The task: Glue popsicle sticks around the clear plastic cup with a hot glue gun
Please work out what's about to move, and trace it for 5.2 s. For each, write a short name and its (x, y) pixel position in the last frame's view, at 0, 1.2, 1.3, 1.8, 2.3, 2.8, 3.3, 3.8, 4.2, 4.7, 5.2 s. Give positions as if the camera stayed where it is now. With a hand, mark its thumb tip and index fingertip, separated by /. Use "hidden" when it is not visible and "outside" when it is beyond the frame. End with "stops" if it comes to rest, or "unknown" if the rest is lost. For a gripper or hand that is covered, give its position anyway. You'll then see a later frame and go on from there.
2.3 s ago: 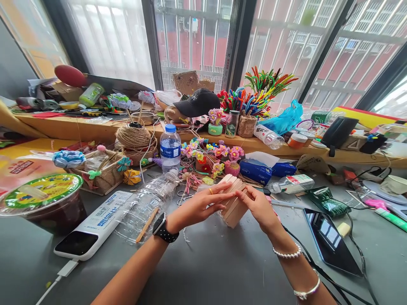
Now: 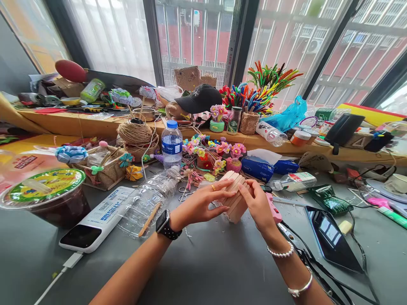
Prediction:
wooden popsicle stick: hidden hidden hidden hidden hidden hidden (240, 214) (250, 231) stops
left hand: (227, 210)/(238, 196) (227, 207)/(238, 189) (226, 205)/(238, 189) (227, 208)/(238, 190) (227, 210)/(238, 191) (226, 205)/(237, 192) (233, 212)/(240, 192) (234, 206)/(226, 176) stops

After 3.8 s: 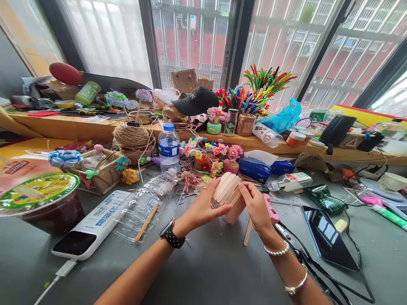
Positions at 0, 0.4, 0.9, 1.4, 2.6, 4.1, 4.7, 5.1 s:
plastic cup covered with popsicle sticks: (229, 197) (228, 198) (228, 197) (227, 198) (224, 198) (219, 200) stops
left hand: (231, 208)/(223, 178) (225, 214)/(220, 178) (225, 216)/(220, 178) (224, 217)/(220, 178) (221, 222)/(218, 181) (222, 213)/(229, 194) (221, 216)/(217, 215) (224, 211)/(222, 210)
right hand: (240, 184)/(237, 186) (240, 185)/(236, 188) (239, 185)/(236, 186) (240, 184)/(236, 186) (235, 188)/(234, 190) (220, 212)/(219, 213) (247, 189)/(249, 192) (271, 186)/(277, 200)

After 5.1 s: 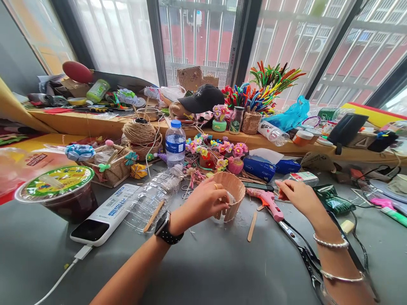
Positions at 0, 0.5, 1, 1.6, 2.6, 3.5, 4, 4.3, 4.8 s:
pink hot glue gun: (267, 201) (265, 198) (272, 187) (284, 169) (285, 165) (276, 167) stops
wooden popsicle stick: (219, 188) (218, 185) (223, 175) (226, 177) (230, 178) (230, 184) stops
left hand: (229, 206)/(227, 205) (221, 184)/(221, 187) (219, 179)/(221, 177) (219, 181)/(222, 174) (222, 178)/(225, 185) (227, 186)/(228, 193) (225, 189)/(228, 187) stops
right hand: (276, 183)/(282, 197) (261, 197)/(269, 207) unknown

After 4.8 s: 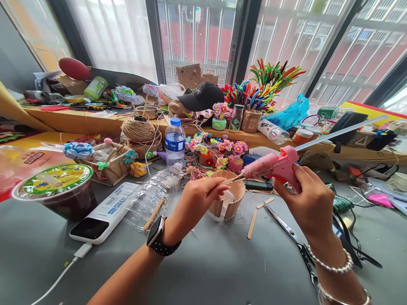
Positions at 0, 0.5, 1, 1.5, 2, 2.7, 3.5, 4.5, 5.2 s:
pink hot glue gun: (277, 164) (279, 164) (282, 163) (286, 162) (288, 162) (292, 162) stops
right hand: (276, 178)/(283, 168) (278, 176)/(286, 165) (284, 176)/(288, 164) (288, 175)/(291, 165) (291, 174)/(293, 165) (297, 174)/(298, 168) (288, 173)/(299, 166) (293, 173)/(298, 167) (295, 174)/(299, 168)

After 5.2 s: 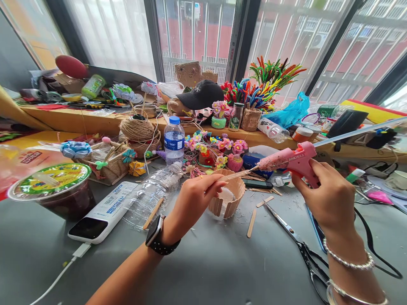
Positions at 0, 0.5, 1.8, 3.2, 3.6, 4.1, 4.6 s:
pink hot glue gun: (294, 160) (295, 160) (277, 167) (281, 169) (284, 169) (295, 161) (305, 158)
left hand: (224, 183)/(226, 182) (224, 184)/(227, 182) (230, 190)/(229, 187) (229, 188)/(229, 187) (228, 188)/(230, 186) (227, 187)/(227, 184) (224, 183)/(224, 179)
right hand: (295, 172)/(299, 166) (295, 172)/(300, 170) (277, 179)/(285, 167) (281, 180)/(288, 163) (283, 182)/(290, 166) (286, 176)/(299, 168) (292, 170)/(312, 163)

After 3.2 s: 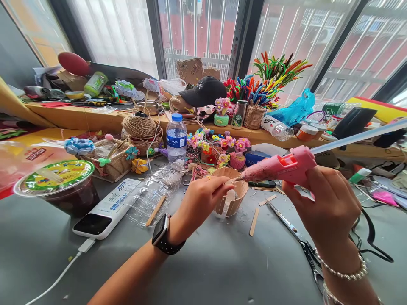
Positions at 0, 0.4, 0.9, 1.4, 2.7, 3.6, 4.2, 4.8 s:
pink hot glue gun: (287, 167) (289, 167) (301, 160) (312, 156) hidden (302, 225) stops
wooden popsicle stick: (234, 180) (235, 179) (237, 177) (236, 171) (235, 167) (245, 190) (242, 192) (241, 191)
left hand: (232, 186)/(232, 185) (232, 186)/(233, 184) (230, 185)/(231, 182) (227, 181)/(227, 177) (224, 179)/(224, 173) (242, 195)/(243, 198) (241, 194)/(243, 207) (241, 195)/(242, 200)
right hand: (286, 179)/(294, 161) (289, 180)/(296, 164) (291, 174)/(305, 167) (297, 168)/(319, 161) unknown

